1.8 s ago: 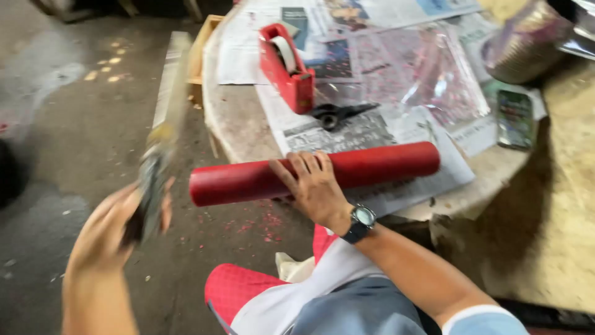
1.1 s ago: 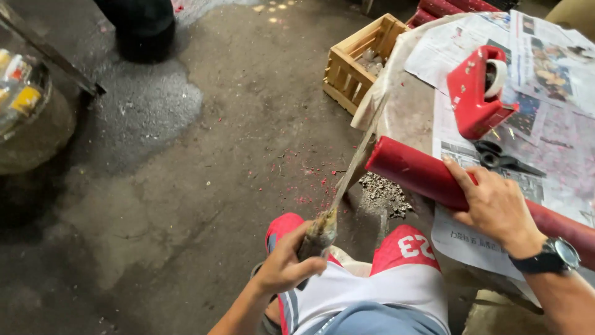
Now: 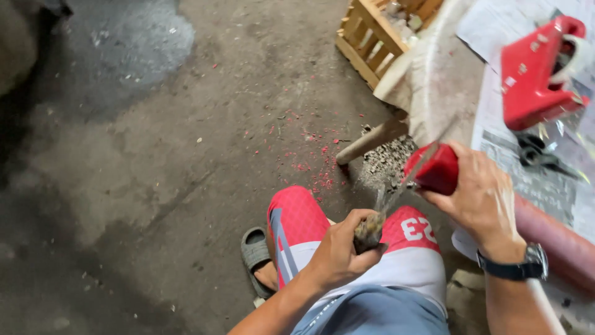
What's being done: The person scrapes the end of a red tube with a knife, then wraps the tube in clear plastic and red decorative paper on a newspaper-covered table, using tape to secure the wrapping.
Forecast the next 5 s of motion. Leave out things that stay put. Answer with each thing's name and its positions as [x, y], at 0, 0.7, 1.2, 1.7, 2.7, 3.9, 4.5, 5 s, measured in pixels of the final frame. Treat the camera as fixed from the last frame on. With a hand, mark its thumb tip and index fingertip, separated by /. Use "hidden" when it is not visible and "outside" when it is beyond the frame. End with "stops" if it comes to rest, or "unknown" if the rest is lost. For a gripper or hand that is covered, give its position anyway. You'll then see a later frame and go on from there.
long knife with dark handle: [395, 195] [402, 200] [404, 196] [411, 180] [369, 184] [413, 168] [403, 170] [372, 195]
long red tube: [525, 221] [511, 234] [500, 230] [501, 218] [532, 216] [505, 208] [503, 212] [522, 218]
left hand: [382, 250]/[377, 221] [379, 253]/[368, 230] [377, 246]/[369, 222] [378, 232]/[369, 207] [369, 220]/[358, 208] [386, 220]/[377, 201] [380, 220]/[372, 199] [372, 213]/[366, 197]
right hand: [423, 195]/[446, 145] [405, 205]/[439, 167] [403, 201]/[440, 167] [411, 189]/[442, 162] [424, 184]/[443, 144] [422, 192]/[443, 142] [420, 194]/[439, 144] [418, 190]/[444, 140]

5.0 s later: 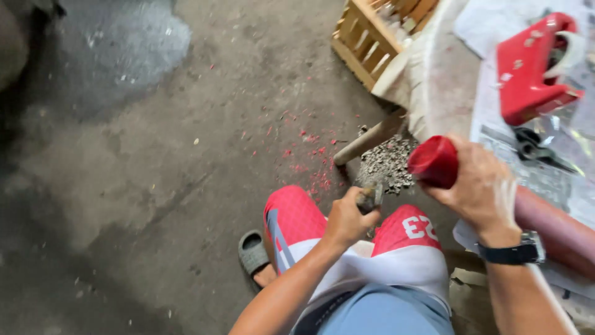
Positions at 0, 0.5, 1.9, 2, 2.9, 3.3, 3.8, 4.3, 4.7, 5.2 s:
long knife with dark handle: [377, 194] [412, 179] [372, 199] [376, 195] [404, 189] [407, 186] [403, 187] [401, 187] [400, 178] [387, 184]
long red tube: [528, 212] [537, 218] [544, 223] [550, 219] [551, 231] [545, 224] [532, 217] [559, 222] [545, 220] [550, 216]
left hand: [377, 211]/[370, 196] [390, 219]/[379, 203] [382, 225]/[366, 215] [386, 225]/[370, 215] [400, 234]/[384, 220] [397, 232]/[381, 218] [389, 233]/[378, 218] [395, 228]/[385, 218] [396, 215]/[384, 205] [387, 220]/[376, 210]
right hand: [423, 187]/[448, 137] [421, 189]/[452, 149] [441, 199]/[460, 142] [440, 191]/[469, 133] [423, 187]/[459, 147] [425, 185]/[456, 150] [427, 187]/[454, 146] [436, 184]/[460, 140] [430, 184]/[454, 140] [436, 185]/[453, 138]

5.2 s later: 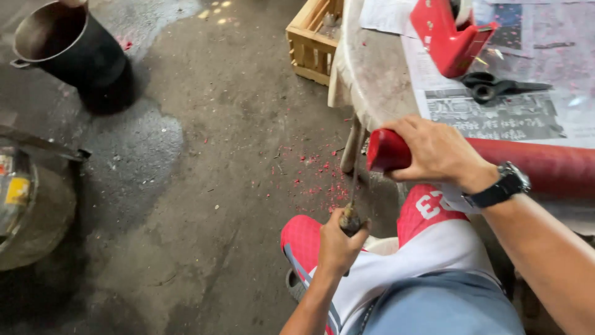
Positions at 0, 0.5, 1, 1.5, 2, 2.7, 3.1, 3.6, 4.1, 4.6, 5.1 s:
long knife with dark handle: [354, 191] [369, 190] [368, 192] [368, 195] [377, 180] [360, 209] [371, 205] [374, 198] [375, 192] [376, 179] [377, 175]
long red tube: [502, 163] [505, 162] [498, 164] [498, 160] [492, 163] [486, 163] [483, 158] [488, 165] [474, 164] [461, 159] [481, 160]
left hand: [367, 224]/[356, 218] [380, 236]/[367, 233] [378, 235]/[366, 232] [378, 236]/[365, 232] [381, 221]/[372, 216] [370, 236]/[358, 232] [375, 243]/[364, 236] [377, 243]/[366, 236] [375, 241]/[368, 233] [374, 227]/[369, 218] [374, 224]/[367, 212]
right hand: [390, 176]/[385, 129] [385, 176]/[389, 123] [384, 177]/[388, 128] [382, 176]/[387, 129] [394, 177]/[392, 131] [386, 180]/[395, 134] [384, 175]/[387, 128] [387, 180]/[394, 132] [386, 177]/[392, 132] [392, 177]/[393, 130] [393, 176]/[400, 132]

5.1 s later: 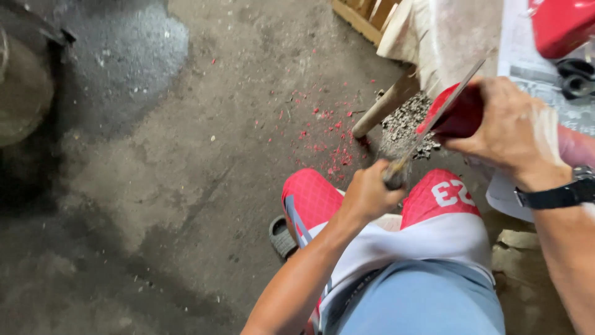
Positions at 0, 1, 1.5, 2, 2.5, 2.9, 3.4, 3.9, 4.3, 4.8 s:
long knife with dark handle: [423, 137] [395, 154] [411, 139] [396, 148] [404, 141] [403, 138] [406, 127] [417, 98] [407, 121] [404, 117]
long red tube: [562, 147] [572, 137] [561, 132] [578, 143] [566, 133] [577, 135] [565, 130] [560, 128] [566, 135] [569, 136]
left hand: [403, 189]/[396, 175] [406, 178]/[393, 169] [411, 183]/[398, 169] [402, 180]/[387, 171] [394, 184]/[384, 174] [396, 186]/[384, 176] [398, 171]/[388, 162] [399, 148]/[392, 145] [398, 162]/[388, 160] [400, 146]/[394, 130]
right hand: [442, 142]/[471, 92] [435, 127]/[461, 67] [437, 128]/[464, 70] [430, 121]/[457, 65] [430, 118]/[461, 60] [429, 115]/[459, 59] [433, 115]/[458, 60] [426, 116]/[469, 65] [430, 120]/[467, 62] [426, 123]/[461, 64]

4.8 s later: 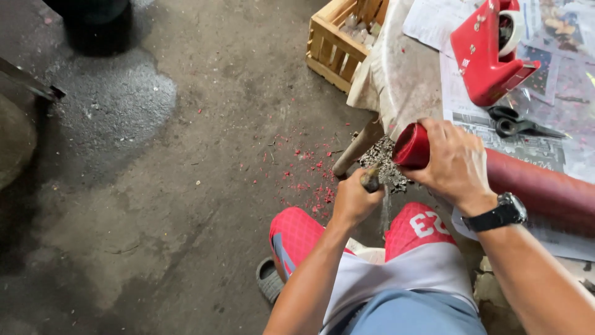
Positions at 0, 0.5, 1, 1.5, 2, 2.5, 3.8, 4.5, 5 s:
long knife with dark handle: [381, 164] [367, 188] [369, 181] [360, 189] [373, 194] [336, 189] [386, 192] [393, 175] [390, 185]
long red tube: [516, 179] [510, 187] [569, 201] [565, 191] [558, 197] hidden [520, 184] [515, 187] [526, 193]
left hand: [380, 189]/[373, 175] [371, 217]/[361, 208] [382, 216]/[368, 216] [369, 216]/[357, 219] [381, 228]/[372, 219] [355, 215]/[347, 221] [386, 233]/[374, 227] [389, 217]/[380, 210] [388, 223]/[378, 222]
right hand: [400, 170]/[422, 121] [419, 188]/[426, 135] [419, 176]/[441, 141] [412, 173]/[442, 122] [531, 203]/[569, 172] unknown

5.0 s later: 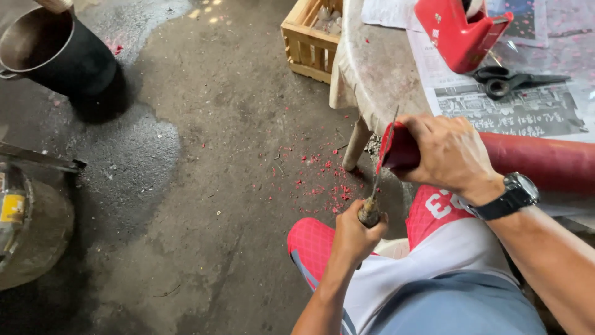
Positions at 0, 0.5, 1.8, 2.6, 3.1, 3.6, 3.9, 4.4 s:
long knife with dark handle: [377, 180] [375, 159] [381, 176] [371, 175] [358, 190] [368, 196] [374, 188] [366, 194]
long red tube: [511, 158] [530, 160] [508, 158] [507, 151] [503, 151] [500, 146] [512, 148] [514, 156]
left hand: [384, 219]/[375, 219] [386, 199]/[374, 194] [386, 216]/[378, 212] [380, 212]/[370, 208] [371, 220]/[361, 225] [379, 224]/[369, 227] [381, 226]/[372, 227] [378, 213]/[370, 213]
right hand: [398, 171]/[400, 127] [398, 173]/[400, 121] [404, 174]/[401, 126] [397, 172]/[395, 126] [398, 169]/[393, 118] [397, 166]/[390, 118] [400, 164]/[392, 116] [400, 174]/[393, 123]

